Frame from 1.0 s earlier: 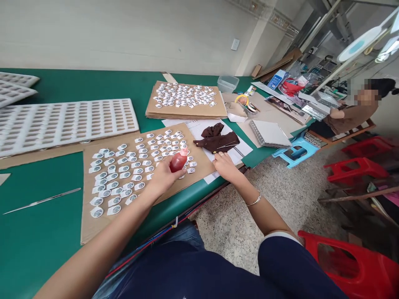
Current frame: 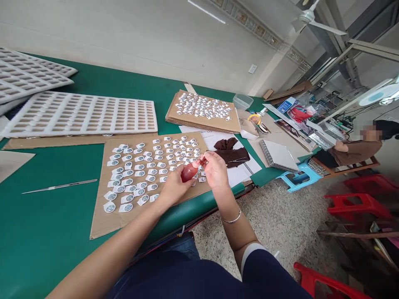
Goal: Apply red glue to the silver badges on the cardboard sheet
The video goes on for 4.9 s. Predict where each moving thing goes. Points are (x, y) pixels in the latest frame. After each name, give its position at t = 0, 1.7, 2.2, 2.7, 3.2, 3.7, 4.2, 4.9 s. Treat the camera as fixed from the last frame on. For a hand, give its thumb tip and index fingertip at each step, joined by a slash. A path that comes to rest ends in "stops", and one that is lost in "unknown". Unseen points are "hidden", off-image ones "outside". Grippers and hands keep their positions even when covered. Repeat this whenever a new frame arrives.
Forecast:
red glue squeeze bottle: (189, 172) (190, 178) (195, 175) (197, 177) (206, 178) (204, 175) (210, 188) (208, 180)
pink needle nozzle cap: (196, 164) (195, 169) hidden hidden hidden hidden hidden (217, 174)
right hand: (206, 154)/(206, 157) (200, 162)/(197, 167) (200, 165)/(204, 178) (199, 165)/(210, 178) (206, 166)/(218, 177) (206, 162)/(218, 175) (210, 176)/(225, 183) (216, 172)/(218, 175)

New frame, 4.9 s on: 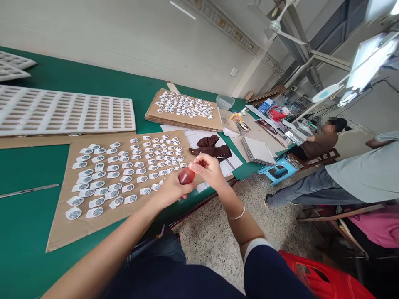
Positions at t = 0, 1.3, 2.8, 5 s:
red glue squeeze bottle: (186, 176) (156, 211) (214, 171) (211, 173)
pink needle nozzle cap: (192, 168) hidden (223, 152) (223, 152)
left hand: (198, 187)/(193, 185) (163, 215)/(161, 208) (221, 178)/(216, 167) (185, 222)/(193, 206)
right hand: (191, 167)/(195, 170) (154, 207)/(162, 201) (231, 155)/(232, 152) (208, 196)/(208, 192)

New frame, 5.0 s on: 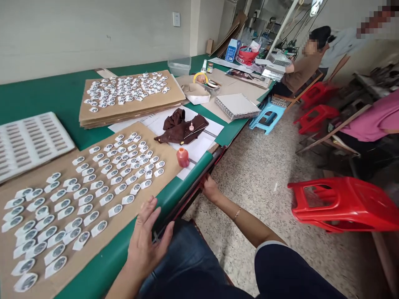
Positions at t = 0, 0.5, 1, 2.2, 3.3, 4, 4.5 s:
red glue squeeze bottle: (183, 158) (183, 158) (183, 158) (183, 158) (184, 152) (190, 158) (192, 157)
clear plastic bottle: hidden (214, 224) (214, 229) (200, 197) (232, 178) (217, 161) (214, 159)
white and green bottle cap: hidden (230, 212) hidden (197, 147) stops
left hand: (173, 223)/(166, 209) (222, 233)/(208, 201) (220, 237)/(210, 213) (214, 214)/(200, 190) (193, 158)/(185, 148) (194, 164)/(191, 150) (196, 164)/(192, 151)
right hand: (198, 180)/(197, 176) (220, 213)/(219, 205) (216, 204)/(228, 205) (211, 164)/(211, 151) (222, 184)/(234, 162) (214, 174)/(215, 150) (214, 172)/(212, 149)

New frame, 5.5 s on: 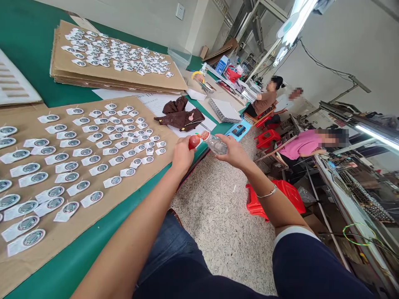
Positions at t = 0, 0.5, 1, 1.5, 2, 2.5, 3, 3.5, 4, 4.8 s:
red glue squeeze bottle: (194, 142) (193, 142) (194, 142) (194, 142) (193, 142) (197, 113) hidden (205, 79) (185, 132) (189, 131)
clear plastic bottle: (216, 145) (217, 144) (218, 144) (217, 144) (217, 144) (232, 161) (230, 178) (231, 176) (227, 179) (216, 185)
white and green bottle cap: (198, 135) (198, 135) (198, 135) (198, 135) (198, 135) (198, 135) (198, 135) (198, 135) (198, 135) (208, 153)
left hand: (196, 150)/(194, 137) (195, 149)/(194, 136) (195, 149)/(194, 136) (195, 150)/(193, 136) (196, 149)/(194, 136) (203, 125)/(191, 103) unknown
right hand: (216, 156)/(215, 135) (218, 156)/(216, 135) (218, 155)/(216, 135) (219, 156)/(216, 135) (216, 156)/(216, 135) (225, 164)/(233, 149) (227, 172)/(230, 159) (229, 174)/(234, 163) (223, 178)/(229, 169) (211, 190)/(216, 174)

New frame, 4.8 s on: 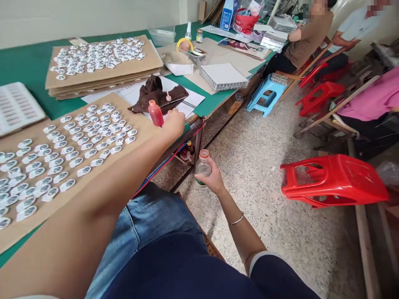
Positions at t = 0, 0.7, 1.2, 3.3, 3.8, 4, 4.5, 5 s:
clear plastic bottle: (203, 169) (192, 169) (191, 171) hidden hidden hidden hidden hidden
white and green bottle cap: (176, 135) (184, 160) (184, 163) hidden hidden hidden hidden hidden
right hand: (196, 175)/(205, 157) (188, 181)/(193, 159) (188, 185)/(192, 162) unknown

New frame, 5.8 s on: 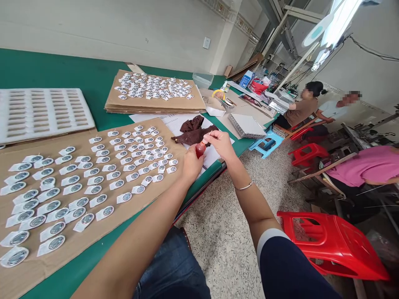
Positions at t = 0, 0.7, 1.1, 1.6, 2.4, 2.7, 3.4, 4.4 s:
red glue squeeze bottle: (199, 149) (200, 150) (201, 149) (207, 150) (208, 255) (211, 263) (215, 260) (215, 247)
pink needle nozzle cap: (205, 140) (204, 141) (204, 141) (211, 137) (212, 223) (216, 226) (224, 230) (224, 224)
left hand: (204, 155)/(200, 144) (204, 155)/(201, 144) (205, 155)/(201, 144) (215, 158)/(210, 147) (230, 274)/(217, 250) (233, 281)/(221, 249) (233, 272)/(220, 246) (233, 267)/(224, 236)
right hand: (205, 136)/(205, 141) (203, 139)/(203, 140) (206, 137)/(205, 136) (225, 137)/(216, 133) (231, 255)/(214, 234) (231, 264)/(219, 241) (236, 260)/(218, 242) (232, 251)/(219, 238)

